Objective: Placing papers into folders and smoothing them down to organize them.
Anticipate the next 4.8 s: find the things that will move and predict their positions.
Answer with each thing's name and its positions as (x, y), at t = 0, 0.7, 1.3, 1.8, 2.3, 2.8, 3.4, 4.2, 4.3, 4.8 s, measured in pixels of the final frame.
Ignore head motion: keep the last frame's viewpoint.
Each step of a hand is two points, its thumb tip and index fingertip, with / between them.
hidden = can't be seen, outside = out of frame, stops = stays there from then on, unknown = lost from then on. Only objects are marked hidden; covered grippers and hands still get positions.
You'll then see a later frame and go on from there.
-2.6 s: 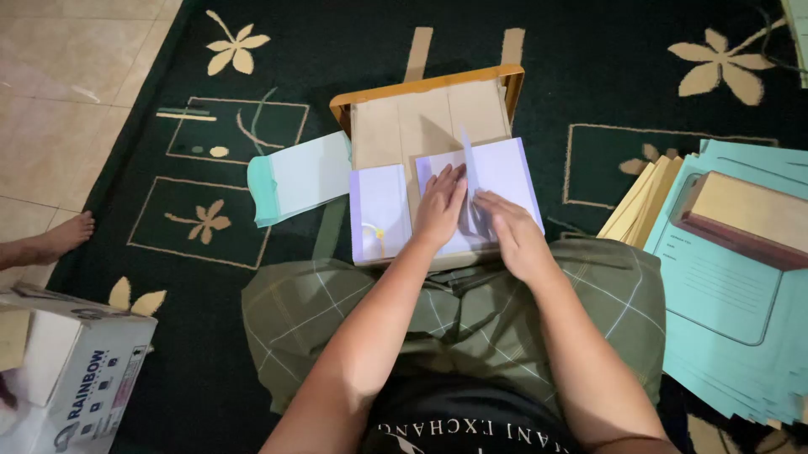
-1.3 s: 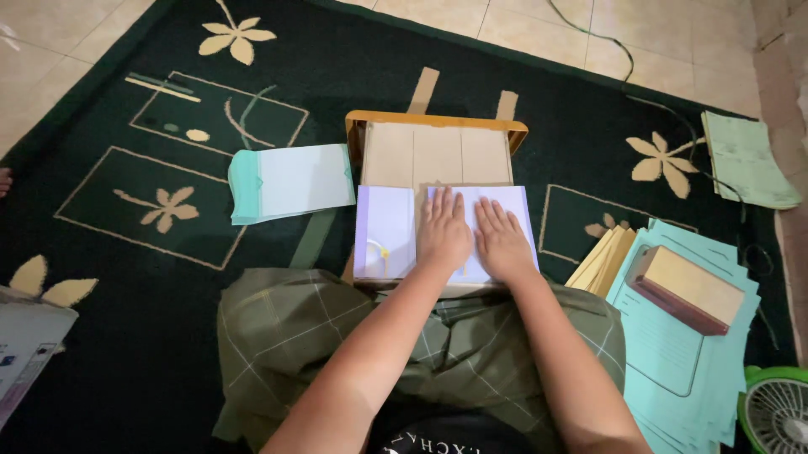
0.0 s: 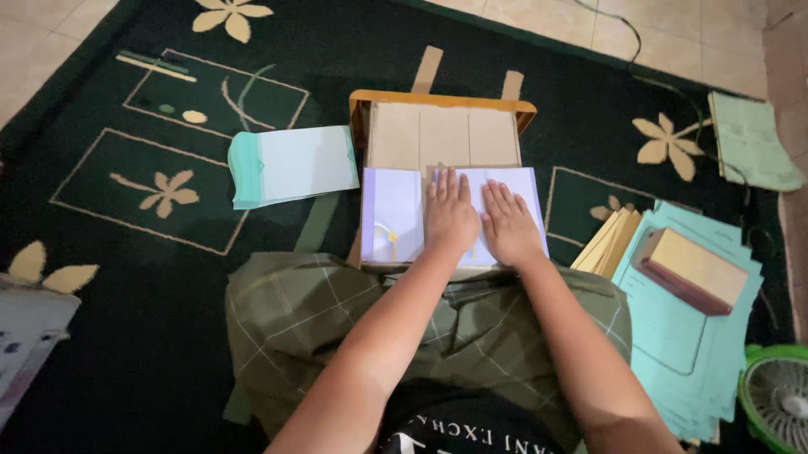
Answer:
lavender paper sheet: (451, 212) (457, 210) (466, 203) (467, 203) (469, 202) (462, 203) (401, 208) stops
left hand: (476, 211)/(462, 177) (469, 207)/(464, 176) (504, 232)/(512, 214) (505, 261)/(506, 235) (510, 268)/(507, 241) (460, 242)/(486, 215) (398, 248)/(420, 217) (479, 236)/(474, 203) (503, 228)/(502, 200) (504, 226)/(500, 197)
right hand: (482, 216)/(485, 189) (489, 226)/(492, 197) (533, 224)/(530, 213) (536, 221)/(530, 211) (537, 220)/(530, 212) (537, 220)/(530, 212) (538, 222)/(533, 213) (537, 222)/(531, 216) (536, 222)/(530, 215) (530, 230)/(545, 210)

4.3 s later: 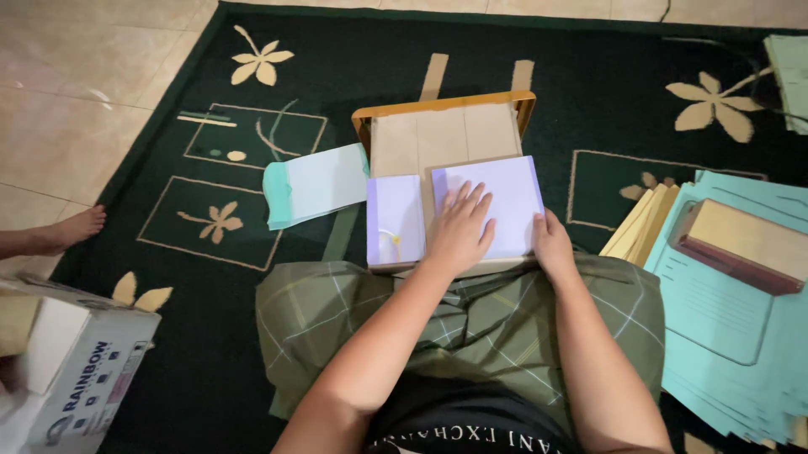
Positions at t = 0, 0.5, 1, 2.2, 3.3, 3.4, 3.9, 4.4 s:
lavender paper sheet: (489, 208) (488, 204) (481, 206) (456, 211) (460, 210) (459, 208) (463, 207) (412, 194)
left hand: (494, 222)/(491, 195) (498, 221)/(492, 192) (486, 198)/(492, 199) (473, 202)/(467, 177) (473, 207)/(469, 175) (487, 215)/(497, 187) (499, 255)/(511, 230) (416, 239)/(429, 208)
right hand: (539, 212)/(536, 206) (529, 221)/(544, 200) (521, 224)/(491, 211) (490, 199)/(476, 175) (502, 237)/(502, 205) (518, 230)/(528, 200) (537, 226)/(545, 202) (538, 226)/(545, 201)

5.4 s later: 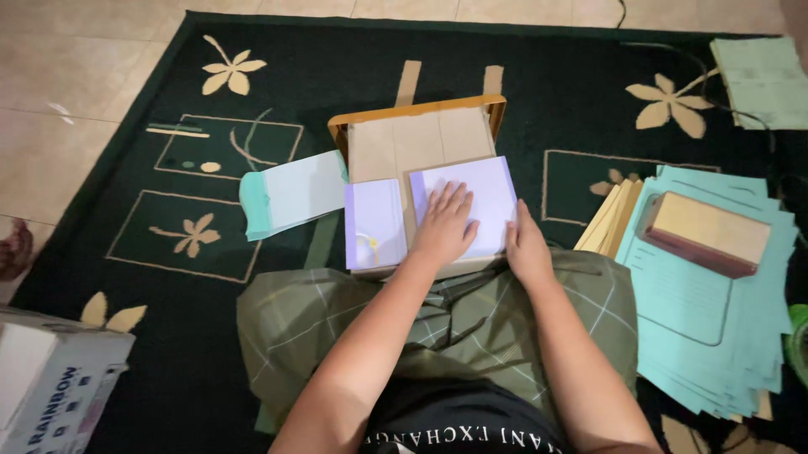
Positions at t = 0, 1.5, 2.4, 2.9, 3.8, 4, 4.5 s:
lavender paper sheet: (465, 208) (438, 211) (437, 213) (436, 214) (435, 213) stops
left hand: (477, 223)/(472, 193) (455, 204)/(450, 171) (449, 211)/(439, 184) (447, 212)/(439, 184) (445, 211)/(437, 184) (445, 210)/(437, 182) (486, 242)/(481, 218)
right hand: (511, 223)/(519, 198) (473, 239)/(467, 226) (472, 216)/(459, 191) (471, 208)/(456, 185) (463, 192)/(453, 173) (472, 219)/(474, 189) (515, 218)/(516, 206)

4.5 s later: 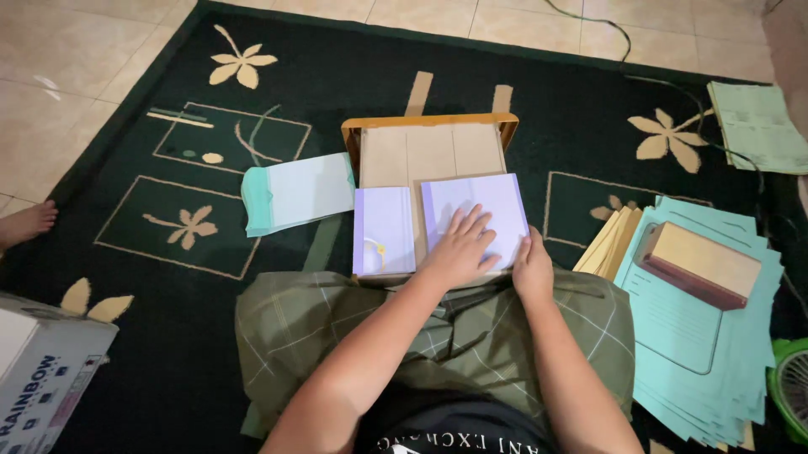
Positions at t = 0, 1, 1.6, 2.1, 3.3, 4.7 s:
lavender paper sheet: (448, 221) (448, 221) (383, 227) stops
lavender paper sheet: hidden hidden (476, 222) (476, 222) (476, 217) (446, 221)
left hand: (497, 259)/(494, 235) (449, 250)/(466, 213) (396, 266)/(403, 235) (434, 278)/(414, 231) (485, 246)/(482, 218) (464, 234)/(461, 206)
right hand: (526, 238)/(526, 226) (529, 238)/(525, 233) (529, 238)/(525, 233) (529, 236)/(524, 232) (504, 243)/(505, 232) (483, 253)/(474, 239)

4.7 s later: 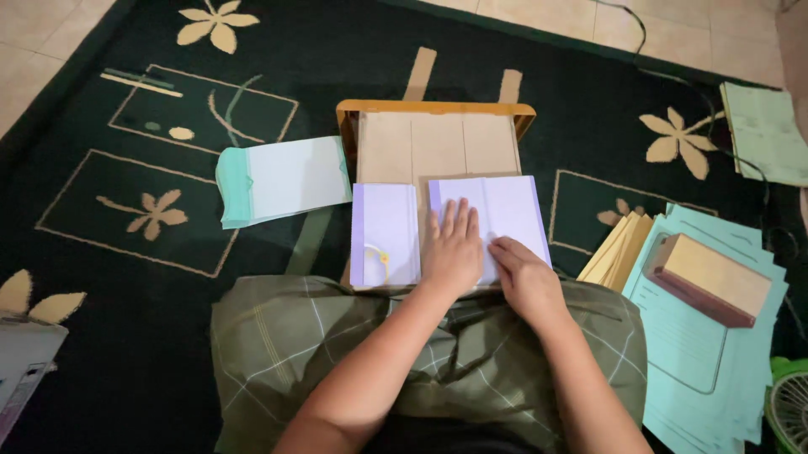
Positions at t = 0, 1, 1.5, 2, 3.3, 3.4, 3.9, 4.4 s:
lavender paper sheet: (457, 227) (458, 228) (460, 227) (464, 226) (387, 235) stops
left hand: (477, 244)/(474, 212) (468, 241)/(461, 206) (493, 252)/(499, 232) (514, 287)/(510, 267) (467, 265)/(468, 242) (497, 247)/(503, 225) (504, 245)/(498, 212) (498, 234)/(499, 220)
right hand: (498, 266)/(488, 249) (489, 205)/(475, 178) (519, 242)/(534, 214) (533, 245)/(541, 219) (527, 245)/(538, 218) (527, 245)/(537, 218) (530, 249)/(551, 223) (536, 259)/(531, 231)

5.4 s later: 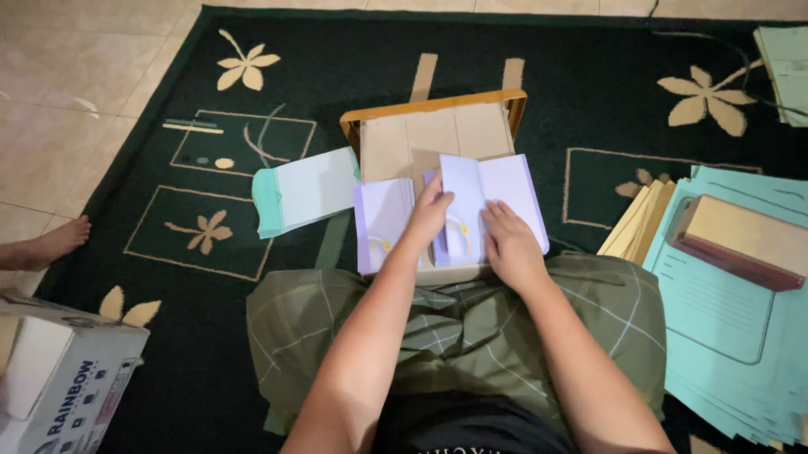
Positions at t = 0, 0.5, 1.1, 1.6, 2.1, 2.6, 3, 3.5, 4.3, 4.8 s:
lavender paper sheet: (463, 208) (454, 210) (455, 212) (453, 213) (450, 210) (454, 206) (416, 200) (382, 219) stops
left hand: (459, 194)/(450, 164) (465, 203)/(461, 176) (464, 202)/(456, 175) (464, 203)/(455, 176) (499, 243)/(497, 211) (498, 247)/(493, 211) (414, 233)/(416, 201) (420, 261)/(398, 225) (494, 223)/(484, 190) (491, 222)/(486, 191)
right hand: (488, 237)/(482, 212) (484, 215)/(476, 190) (475, 218)/(478, 190) (470, 201)/(477, 174) (527, 214)/(539, 188) (528, 213)/(538, 190) (529, 213)/(541, 189) (529, 213)/(540, 191) (528, 217)/(543, 197) (533, 202)/(505, 192)

